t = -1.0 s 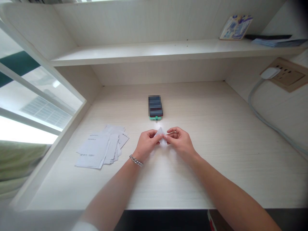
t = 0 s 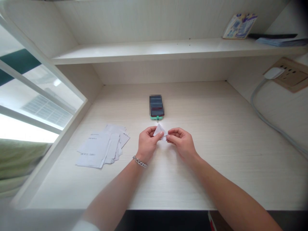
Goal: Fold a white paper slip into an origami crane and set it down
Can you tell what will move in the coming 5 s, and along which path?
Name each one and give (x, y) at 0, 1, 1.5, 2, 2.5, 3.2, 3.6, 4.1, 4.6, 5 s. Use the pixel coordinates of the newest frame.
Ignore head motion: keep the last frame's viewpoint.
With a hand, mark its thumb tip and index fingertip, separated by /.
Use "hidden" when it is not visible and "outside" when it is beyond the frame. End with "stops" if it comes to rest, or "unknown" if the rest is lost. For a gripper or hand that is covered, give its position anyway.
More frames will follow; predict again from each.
folded white paper slip: (160, 132) (162, 134) (165, 138) (166, 141) (166, 141) (167, 143) (166, 145) (166, 144) (166, 143) (165, 142)
left hand: (164, 133)/(161, 128) (166, 136)/(161, 128) (169, 139)/(164, 131) (170, 142)/(166, 133) (169, 142)/(166, 135) (168, 138)/(166, 139) (168, 139)/(167, 140) (168, 138)/(166, 139) (168, 137)/(166, 138) (169, 140)/(166, 137)

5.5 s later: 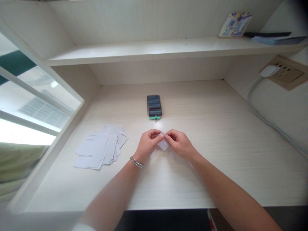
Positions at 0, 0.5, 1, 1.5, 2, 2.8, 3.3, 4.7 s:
folded white paper slip: (163, 142) (161, 141) (159, 140) (159, 139) (161, 141) (154, 137) (152, 135) (160, 130)
left hand: (165, 137)/(164, 136) (163, 133)/(162, 134) (162, 134)/(161, 132) (160, 132)/(158, 130) (163, 134)/(162, 135) (154, 128)/(153, 129) (152, 127)/(151, 127) (163, 135)/(162, 135)

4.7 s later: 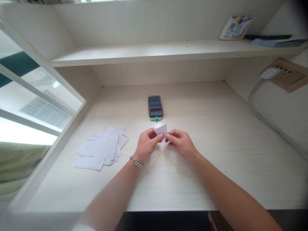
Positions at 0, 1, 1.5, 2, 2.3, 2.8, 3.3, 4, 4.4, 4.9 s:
folded white paper slip: (161, 131) (163, 140) (163, 142) (164, 142) (164, 142) (164, 143) (165, 141) (164, 142) (164, 143) (163, 141)
left hand: (164, 136)/(163, 136) (168, 141)/(166, 139) (166, 139)/(165, 138) (166, 140)/(166, 141) (166, 141)/(166, 141) (166, 140)/(166, 140) (164, 140)/(166, 140) (166, 140)/(167, 138) (166, 141)/(166, 140) (161, 138)/(166, 136)

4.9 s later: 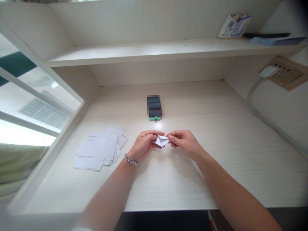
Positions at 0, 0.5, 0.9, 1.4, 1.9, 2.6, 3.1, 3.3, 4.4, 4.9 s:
left hand: (160, 138)/(165, 135) (165, 141)/(166, 137) (165, 145)/(165, 135) (165, 140)/(164, 135) (163, 139)/(161, 132) (162, 138)/(160, 132) (162, 139)/(161, 132) (164, 140)/(163, 133) (162, 137)/(162, 133) (164, 138)/(162, 132)

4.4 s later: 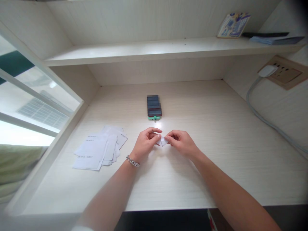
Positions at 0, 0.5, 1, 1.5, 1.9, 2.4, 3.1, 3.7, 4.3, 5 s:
left hand: (162, 136)/(162, 133) (163, 137)/(161, 132) (167, 142)/(166, 139) (165, 138)/(164, 138) (163, 135)/(165, 138) (163, 137)/(163, 137) (163, 137)/(163, 139) (161, 139)/(161, 140) (163, 137)/(163, 138) (162, 143)/(165, 145)
right hand: (166, 138)/(166, 142) (166, 137)/(165, 140) (168, 135)/(167, 138) (167, 138)/(166, 140) (167, 137)/(166, 140) (166, 138)/(165, 142) (167, 138)/(165, 141) (172, 142)/(169, 144) (168, 135)/(167, 138) (170, 135)/(169, 138)

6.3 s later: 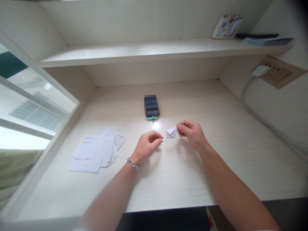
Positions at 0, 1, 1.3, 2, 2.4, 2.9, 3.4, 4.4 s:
folded white paper slip: (172, 132) (160, 131) (160, 130) (162, 137) (161, 134) (161, 133) (161, 134) (164, 131)
left hand: (161, 142)/(163, 142) (159, 133)/(159, 130) (158, 132)/(158, 130) (161, 134)/(162, 136) (160, 133)/(160, 134) (159, 131)/(160, 134) (158, 132)/(159, 134) (165, 141)/(160, 123)
right hand: (180, 124)/(180, 127) (163, 134)/(163, 128) (167, 129)/(163, 132) (165, 132)/(163, 136) (166, 133)/(164, 134) (167, 133)/(163, 133) (167, 133)/(164, 133) (168, 128)/(168, 134)

